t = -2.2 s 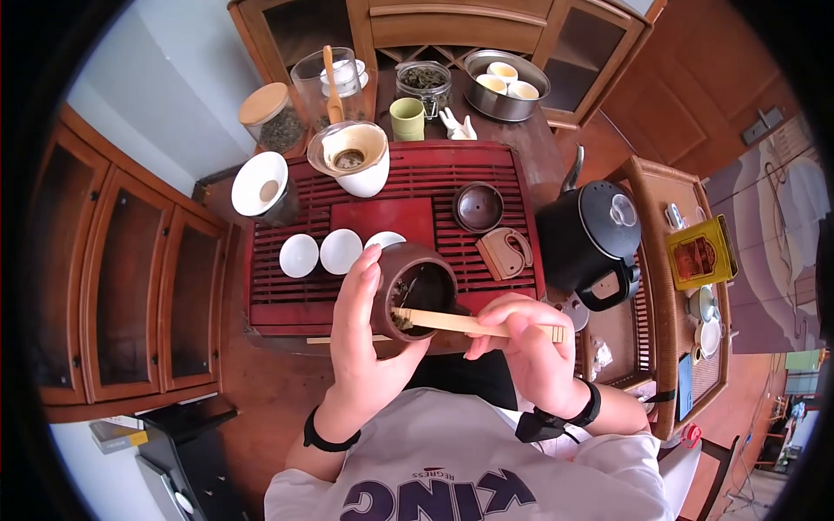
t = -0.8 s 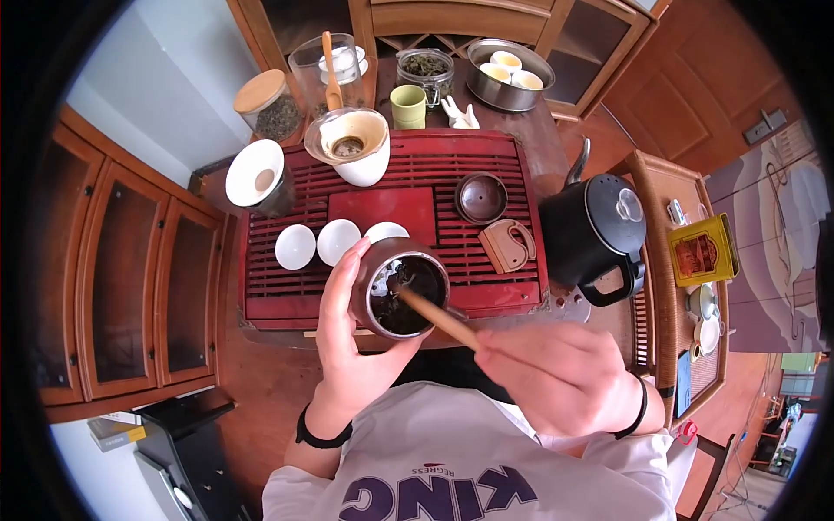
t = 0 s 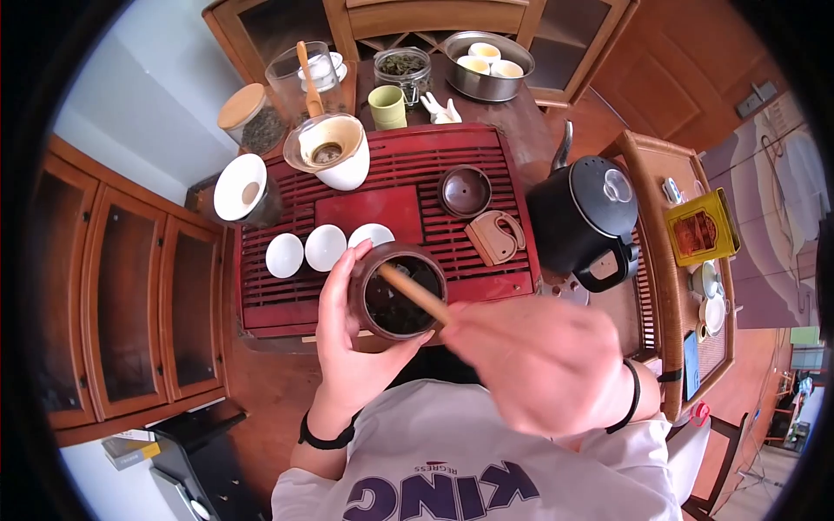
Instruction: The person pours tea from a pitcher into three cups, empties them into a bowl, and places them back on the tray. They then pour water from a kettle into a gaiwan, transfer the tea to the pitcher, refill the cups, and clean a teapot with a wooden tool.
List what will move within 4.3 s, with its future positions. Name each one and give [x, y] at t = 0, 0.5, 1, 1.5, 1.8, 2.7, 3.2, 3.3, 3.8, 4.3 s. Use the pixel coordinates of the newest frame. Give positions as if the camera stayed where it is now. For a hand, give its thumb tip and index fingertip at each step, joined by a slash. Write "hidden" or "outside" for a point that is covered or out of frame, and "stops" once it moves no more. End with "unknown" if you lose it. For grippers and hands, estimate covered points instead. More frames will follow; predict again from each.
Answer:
brown clay teapot: [397, 290] [397, 295] [397, 296] [392, 291] [386, 294] [371, 293] [358, 298] [343, 297] [263, 306] [259, 308]
flat bamboo stick: [440, 310] [427, 354] [441, 325] [444, 327] [443, 329] [421, 338] [413, 314] [398, 312] [312, 308] [306, 306]
left hand: [426, 335]/[350, 245] [424, 338]/[353, 252] [421, 336]/[353, 258] [406, 327]/[349, 264] [404, 328]/[342, 278] [406, 326]/[318, 281] [395, 338]/[296, 260] [384, 338]/[280, 258] [305, 334]/[202, 281] [300, 335]/[201, 286]
right hand: [485, 369]/[467, 331] [484, 395]/[461, 368] [483, 382]/[467, 363] [491, 382]/[470, 351] [482, 344]/[463, 324] [457, 366]/[439, 346] [436, 360]/[447, 266] [455, 359]/[466, 264] [400, 363]/[384, 346] [430, 361]/[414, 352]

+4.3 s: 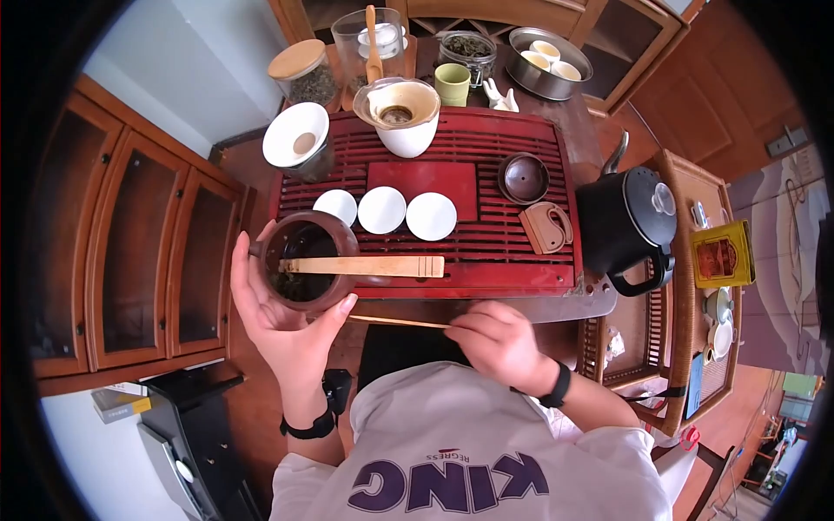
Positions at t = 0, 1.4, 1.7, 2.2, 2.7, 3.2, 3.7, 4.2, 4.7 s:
brown clay teapot: [309, 260] [431, 281] [435, 282] [442, 284] [439, 285] [440, 285] [445, 287] [450, 287] [455, 278]
flat bamboo stick: [362, 266] [480, 320] [488, 317] [504, 310] [515, 313] [516, 327] [523, 332] [517, 318] [530, 294]
flat bamboo stick: [404, 323] [489, 308] [496, 307] [510, 303] [520, 307] [520, 324] [528, 327] [522, 304] [533, 279]
left hand: [350, 296]/[242, 229] [461, 332]/[378, 231] unknown
right hand: [469, 341]/[456, 330] [523, 422]/[540, 333] [511, 397]/[560, 275] [505, 314]/[515, 291] [508, 321]/[510, 301] [507, 340]/[514, 315] [515, 344]/[517, 327] [508, 303]/[495, 295] [550, 261]/[524, 263]

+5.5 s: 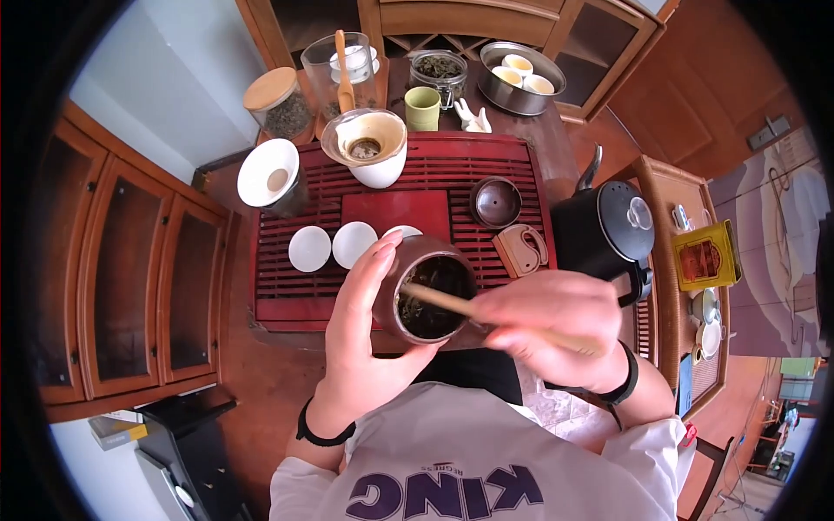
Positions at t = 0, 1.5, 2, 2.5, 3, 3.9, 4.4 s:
brown clay teapot: [425, 288] [427, 305] [418, 286] [430, 41] [434, 22] [433, 37] [426, 46]
flat bamboo stick: [476, 310] [502, 328] [491, 326] [512, 54] [478, 18] [479, 38] [495, 53]
flat bamboo stick: [476, 306] [502, 318] [486, 310] [506, 44] [479, 14] [479, 33] [495, 48]
left hand: [436, 333]/[388, 244] [425, 348]/[413, 278] [419, 324]/[377, 248] [449, 95]/outside [439, 52]/outside [437, 62]/[427, 10] [423, 68]/[419, 17]
right hand: [493, 341]/[490, 313] [490, 329]/[485, 315] [491, 297]/[468, 285] [524, 28]/[493, 32] [496, 5]/[483, 10] [497, 25]/[486, 29] [496, 36]/[493, 42]

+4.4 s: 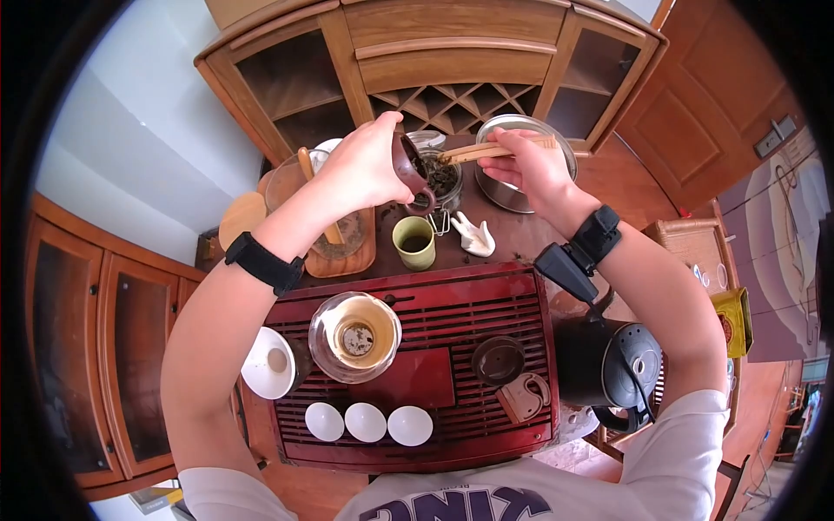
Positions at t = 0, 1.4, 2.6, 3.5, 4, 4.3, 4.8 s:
brown clay teapot: [408, 162] [397, 162] [400, 162] [381, 148] [358, 263] [363, 370] [409, 488]
flat bamboo stick: [493, 154] [453, 141] [448, 149] [513, 106] [494, 378] [433, 440] outside
flat bamboo stick: [493, 146] [449, 130] [443, 140] [511, 89] [495, 369] [438, 432] outside
left hand: [407, 198]/[394, 115] [392, 195]/[394, 111] [394, 189]/[404, 110] [400, 192]/[361, 91] [386, 325]/[297, 186] [390, 411]/[300, 329] [431, 512]/[369, 466]
right hand: [492, 130]/[489, 136] [430, 125]/[429, 131] [419, 145]/[423, 142] [533, 65]/[499, 76] [462, 376]/[451, 363] [473, 468]/[477, 465] outside

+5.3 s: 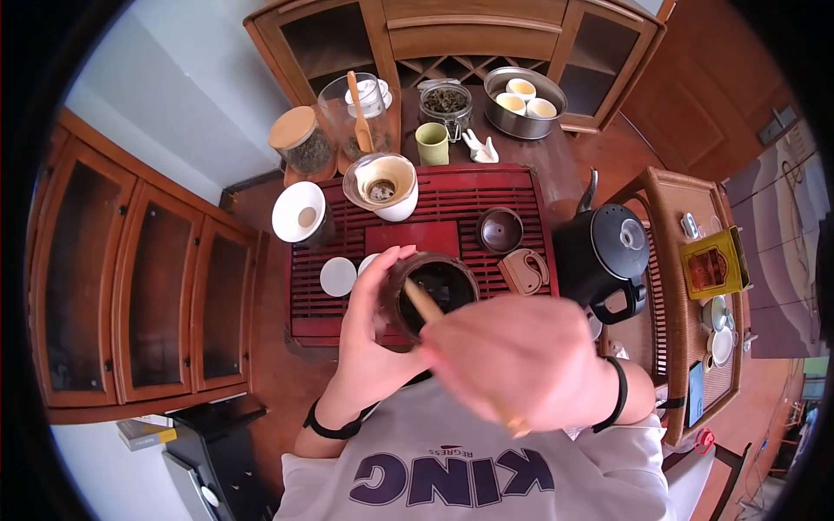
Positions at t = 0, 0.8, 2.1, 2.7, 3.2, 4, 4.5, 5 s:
brown clay teapot: [430, 293] [430, 313] [423, 290] [435, 218] [416, 158] [389, 151] [377, 147] [370, 151]
flat bamboo stick: [429, 311] [434, 342] [513, 288] [511, 188] [466, 109] [406, 89] [383, 84] [370, 91]
flat bamboo stick: [434, 307] [442, 335] [518, 285] [515, 183] [468, 107] [407, 86] [384, 81] [371, 88]
left hand: [450, 351]/[395, 245] [446, 365]/[399, 268] [457, 342]/[383, 265] [464, 308]/[388, 218] [459, 311]/[415, 232] [457, 321]/[438, 259] [460, 322]/[446, 265] unknown
right hand: [441, 357]/[465, 350] [456, 373]/[469, 356] [467, 349]/[511, 330] [470, 224]/[491, 213] [441, 151]/[453, 132] [404, 138]/[408, 114] [395, 129]/[388, 111] [391, 133]/[387, 120]

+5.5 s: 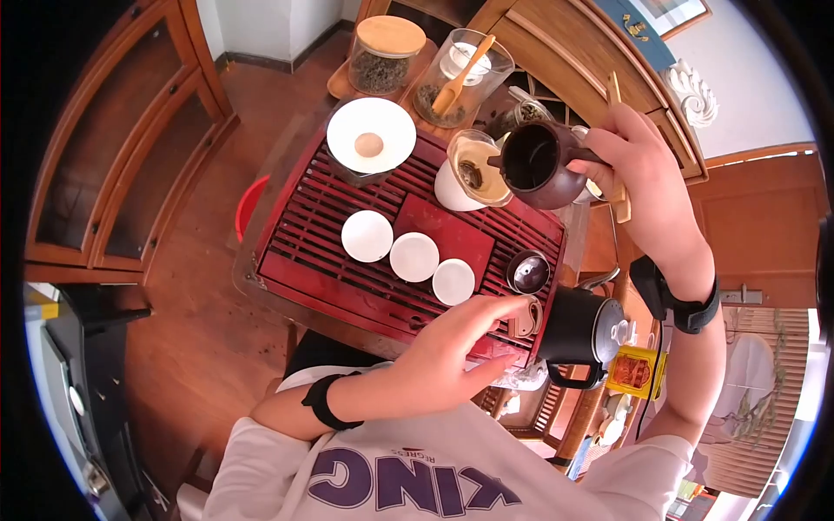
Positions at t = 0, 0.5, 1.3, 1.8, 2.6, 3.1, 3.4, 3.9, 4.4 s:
brown clay teapot: [543, 164] [542, 175] [521, 155] [512, 157] [561, 162] [583, 319] [589, 350] [615, 184] [614, 133]
flat bamboo stick: [618, 143] [613, 159] [557, 129] [532, 138] [627, 182] [647, 286] [659, 313] [726, 277] [667, 201]
flat bamboo stick: [622, 143] [617, 159] [561, 129] [538, 137] [632, 182] [636, 286] [652, 305] [721, 277] [665, 204]
left hand: [506, 360]/[523, 302] [504, 357]/[518, 316] [500, 372]/[508, 344] [500, 373]/[506, 352] [498, 369]/[507, 337] [518, 397]/[538, 226] [536, 433]/[627, 278] [563, 215]/[667, 153] [581, 149]/[651, 118]
right hand: [574, 166]/[594, 157] [565, 187]/[589, 181] [545, 209]/[551, 206] [535, 221]/[542, 225] [580, 182]/[601, 186] [618, 358]/[621, 342] [620, 393]/[623, 357] [753, 298]/[737, 260] [671, 182]/[652, 182]

